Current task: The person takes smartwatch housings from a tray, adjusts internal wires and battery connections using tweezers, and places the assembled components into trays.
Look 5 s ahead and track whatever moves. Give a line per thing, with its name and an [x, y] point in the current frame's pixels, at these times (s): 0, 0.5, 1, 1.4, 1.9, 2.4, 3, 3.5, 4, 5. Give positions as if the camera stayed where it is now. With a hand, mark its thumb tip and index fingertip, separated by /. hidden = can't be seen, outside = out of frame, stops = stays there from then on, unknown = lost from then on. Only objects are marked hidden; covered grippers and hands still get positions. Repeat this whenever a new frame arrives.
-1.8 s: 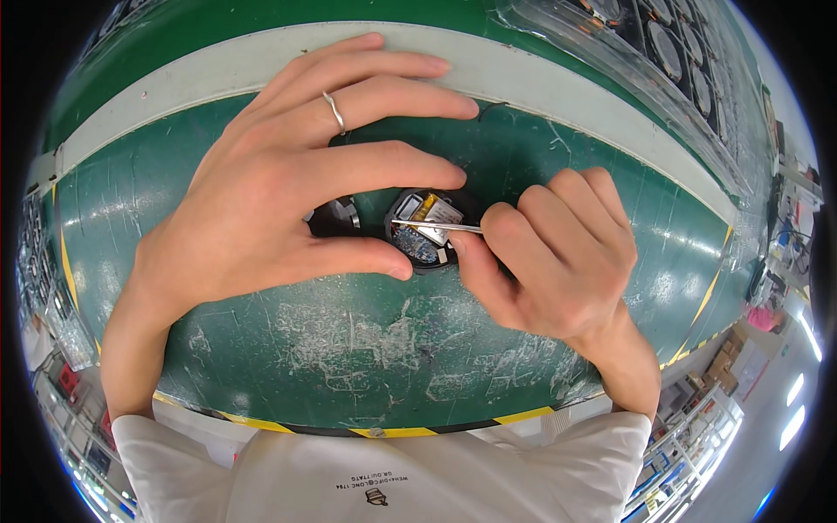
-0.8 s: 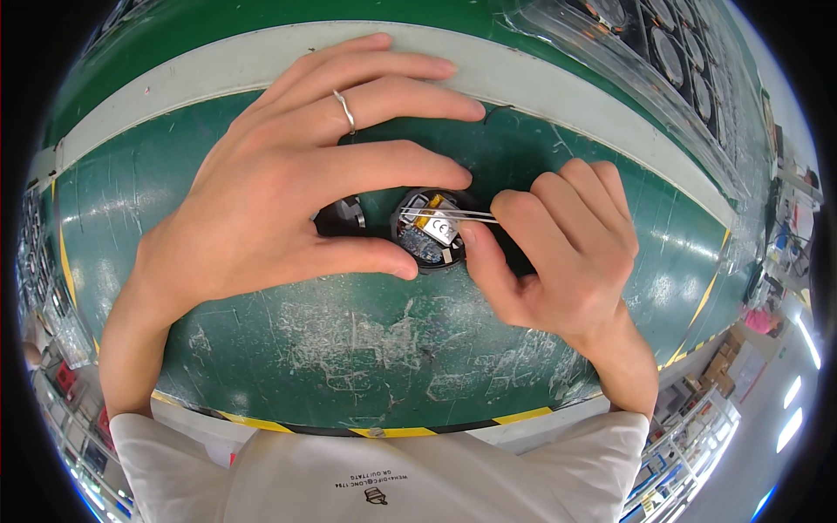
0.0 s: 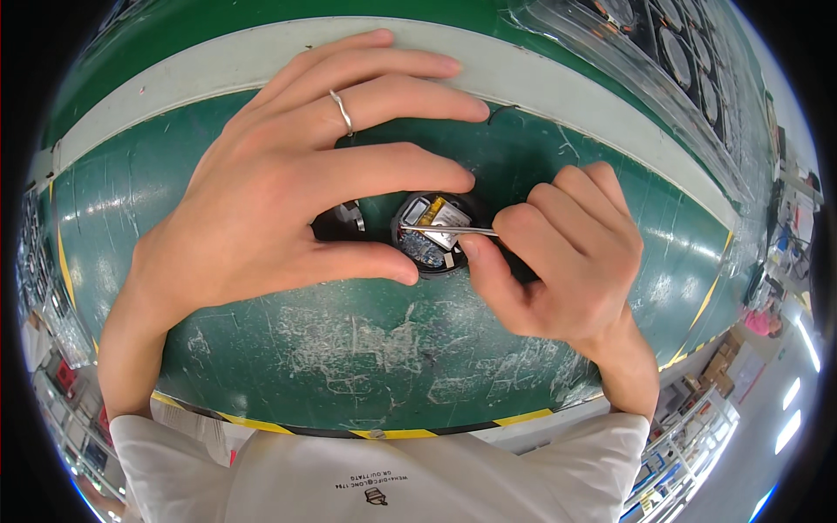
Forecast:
metal tweezers: [462, 230] [470, 230] [449, 209] [474, 197] [470, 211] [470, 213] [464, 222] [465, 231] [467, 239] [471, 223]
open black smartwatch housing: [433, 233] [435, 233] [437, 229] [437, 228] [437, 230] [436, 232] [434, 230] [435, 230] [436, 230] [440, 216]
right hand: [477, 230]/[512, 242] [486, 237]/[520, 242] [489, 223]/[495, 209] [490, 213]/[502, 188] [502, 221]/[497, 193] [502, 223]/[500, 192] [482, 228]/[515, 235] [470, 236]/[512, 242] [475, 244]/[518, 249] [470, 226]/[515, 236]

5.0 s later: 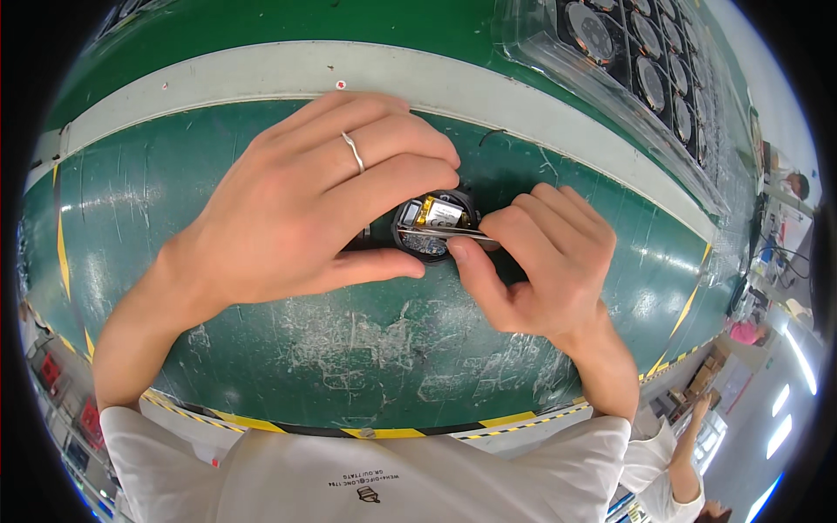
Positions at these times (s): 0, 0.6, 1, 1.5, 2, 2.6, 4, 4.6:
metal tweezers: [460, 233] [459, 235] [456, 241] [458, 251] [472, 261] [490, 282] [494, 280] [540, 296]
thin black adhesive strip: hidden hidden hidden hidden hidden [432, 290] [436, 286] [483, 297]
left hand: [401, 267]/[434, 175] [400, 269]/[433, 177] [401, 274]/[435, 181] [399, 278]/[436, 189] [402, 280]/[439, 191] [397, 277]/[433, 188] stops
right hand: [459, 235]/[499, 244] [458, 233]/[498, 248] [459, 239]/[499, 254] [458, 254]/[500, 258] [467, 263]/[514, 272] [488, 280]/[530, 279] [485, 280]/[527, 281] [525, 299]/[539, 285]

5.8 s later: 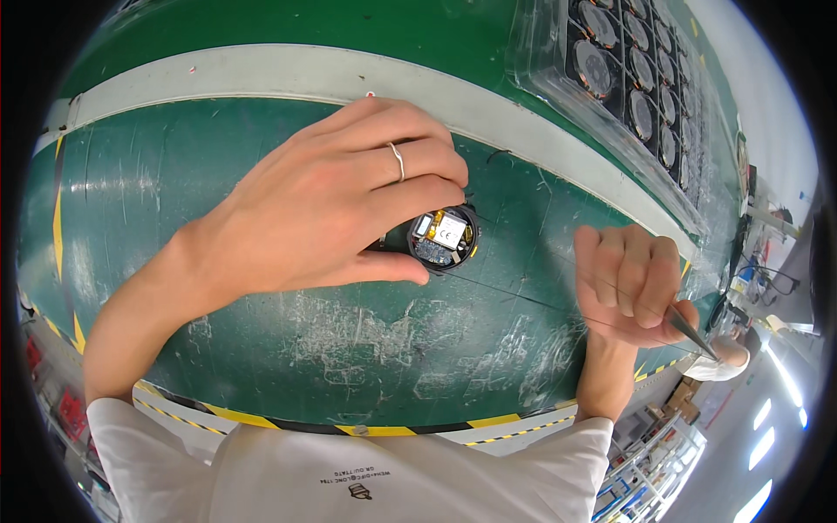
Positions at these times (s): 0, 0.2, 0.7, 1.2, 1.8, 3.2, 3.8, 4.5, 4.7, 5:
metal tweezers: [689, 331] [711, 348] [767, 354] hidden hidden hidden hidden [498, 281] [468, 299] [456, 297]
open black smartwatch housing: [442, 237] [442, 238] [442, 236] [446, 237] [450, 231] [458, 226] [488, 231] [456, 247] [460, 239] [460, 239]
thin black adhesive strip: [569, 312] [581, 319] [618, 314] [671, 278] hidden hidden hidden hidden [519, 336] [500, 289]
left hand: [404, 285]/[444, 203] [403, 284]/[444, 203] [396, 276]/[445, 203] [399, 267]/[445, 210] [410, 261]/[444, 204] [437, 260]/[446, 198] [461, 260]/[456, 193] [444, 310]/[491, 241] [435, 323]/[453, 300] [419, 279]/[423, 269]
right hand: [702, 335]/[638, 329] [727, 357]/[663, 347] [772, 365]/[721, 360] unknown

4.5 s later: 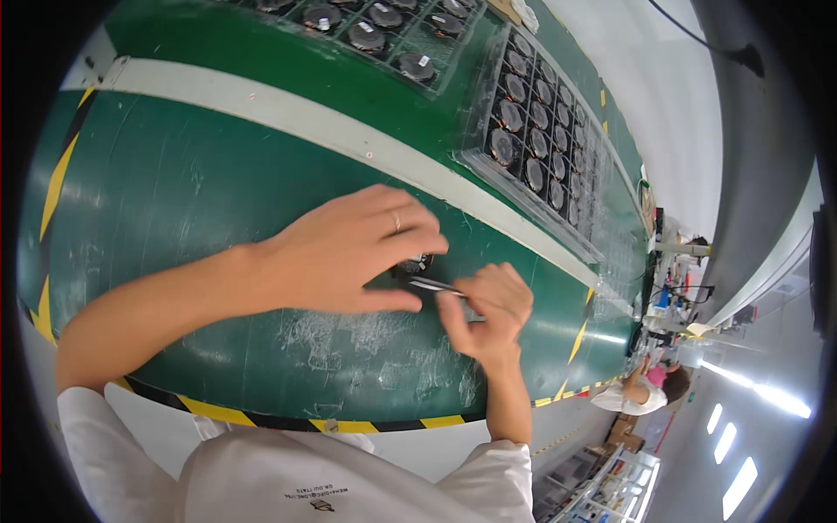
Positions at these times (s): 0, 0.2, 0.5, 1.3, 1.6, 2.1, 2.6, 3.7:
metal tweezers: [439, 286] [417, 304] [408, 302] [426, 292] [424, 290] [428, 286] [429, 278] [449, 255]
open black smartwatch housing: [413, 258] [416, 252] [416, 252] [416, 252] [416, 252] [416, 252] [416, 252] [403, 152]
round watch screen with white label: hidden hidden hidden [349, 239] [349, 239] [349, 239] [351, 256] [397, 151]
thin black adhesive strip: hidden [455, 330] [438, 291] [384, 167] [393, 158] stops
left hand: [404, 305]/[439, 249] [397, 316]/[412, 293] [389, 278]/[397, 265] [367, 158]/[376, 151] [366, 160]/[355, 164] [342, 237]/[368, 191] [333, 282]/[358, 254] [392, 183]/[423, 145]
right hand: [440, 288]/[455, 293] [407, 299]/[419, 294] [414, 305]/[429, 297] [418, 297]/[435, 282] [420, 297]/[437, 283] [423, 292]/[440, 283] [429, 284]/[443, 278] [444, 262]/[449, 262]

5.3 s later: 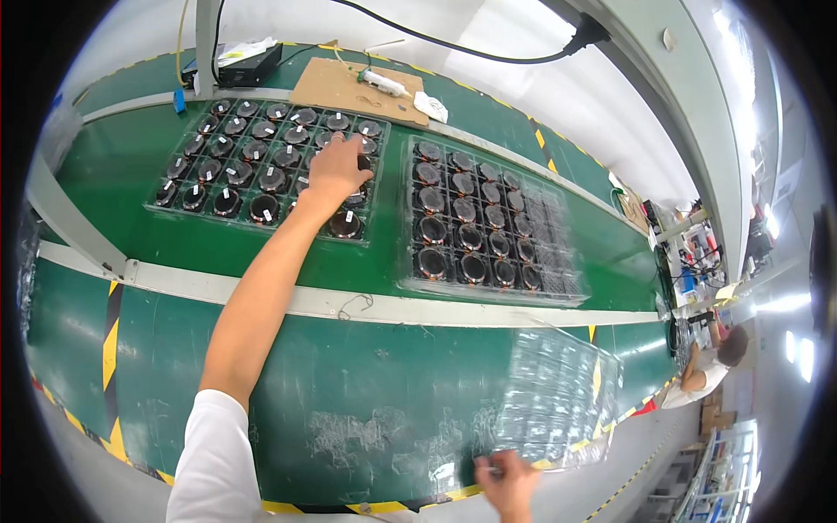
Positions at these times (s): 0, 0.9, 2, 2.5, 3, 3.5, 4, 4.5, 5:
metal tweezers: [494, 471] [397, 138] [374, 138] [370, 136] [390, 128] [386, 120] [390, 162] [373, 183] [373, 167]
clear plastic compartment tray: [556, 396] [410, 397] stops
black smartwatch housing with battery: [368, 146] hidden [353, 139] [355, 137] [369, 133] [367, 132] [357, 106] [339, 96] [338, 96]
round watch screen with white label: [368, 144] hidden [351, 134] [350, 129] [365, 129] [360, 127] [351, 92] [338, 74] [338, 74]
left hand: [367, 172]/[355, 155] [376, 146]/[367, 136] [352, 133]/[352, 134] [366, 141]/[360, 130] [359, 144]/[353, 133] [357, 135]/[349, 130] [365, 101]/[362, 99] [344, 68]/[344, 64] [347, 68]/[344, 65]
right hand: [478, 461]/[495, 465] [388, 134]/[398, 136] [364, 148]/[363, 148] [360, 145]/[363, 144] [381, 134]/[390, 131] [374, 127]/[385, 120] [379, 164]/[386, 164] [364, 192]/[370, 176] [367, 177]/[382, 164]

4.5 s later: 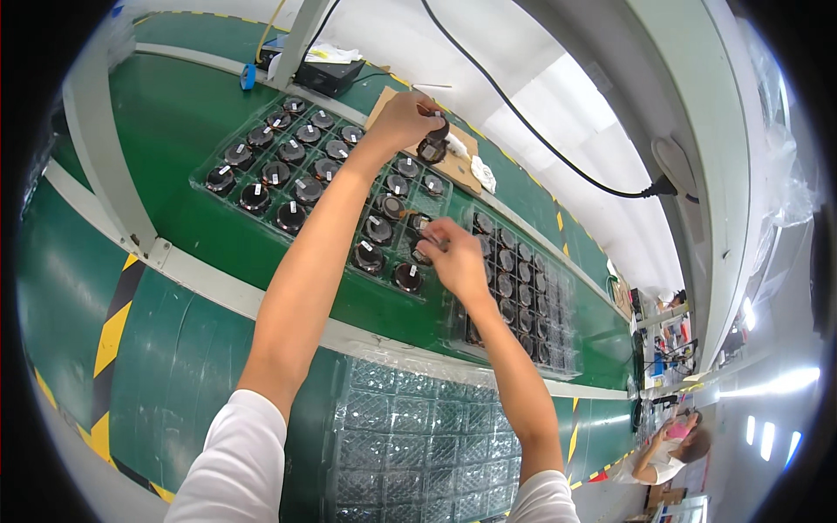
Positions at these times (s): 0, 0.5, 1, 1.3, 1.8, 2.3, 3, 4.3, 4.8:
metal tweezers: [432, 239] [427, 220] [408, 208] [433, 210] [454, 261] [479, 321] [409, 405] [440, 453] [414, 439]
clear plastic compartment tray: [432, 442] [432, 442] [432, 442] [432, 442] [432, 442] [432, 442] [421, 441] [449, 442] [449, 442]
black smartwatch housing with battery: [432, 149] [431, 148] [430, 143] [431, 151] [431, 275] [384, 396] [369, 404] [398, 423] [411, 433]
round watch screen with white label: [438, 127] [438, 127] [434, 118] [433, 125] [433, 242] [382, 374] [414, 381] stops
round watch cover with pale disc and flex cable: [391, 205] [391, 205] [393, 206] [420, 222] [436, 264] [456, 315] [392, 371] [447, 385] [447, 385]
left hand: [440, 122]/[437, 115] [443, 122]/[437, 116] [440, 111]/[436, 106] [441, 113]/[437, 112] [437, 235]/[441, 229] [391, 360]/[390, 352] [385, 325]/[379, 332] [401, 434]/[407, 424] [400, 432]/[406, 429]
right hand: [421, 245]/[430, 232] [420, 228]/[435, 219] [400, 216]/[413, 215] [422, 213]/[433, 213] [416, 217]/[414, 212] [469, 316]/[465, 316] [411, 386]/[412, 378] [422, 451]/[429, 413] [393, 445]/[401, 407]

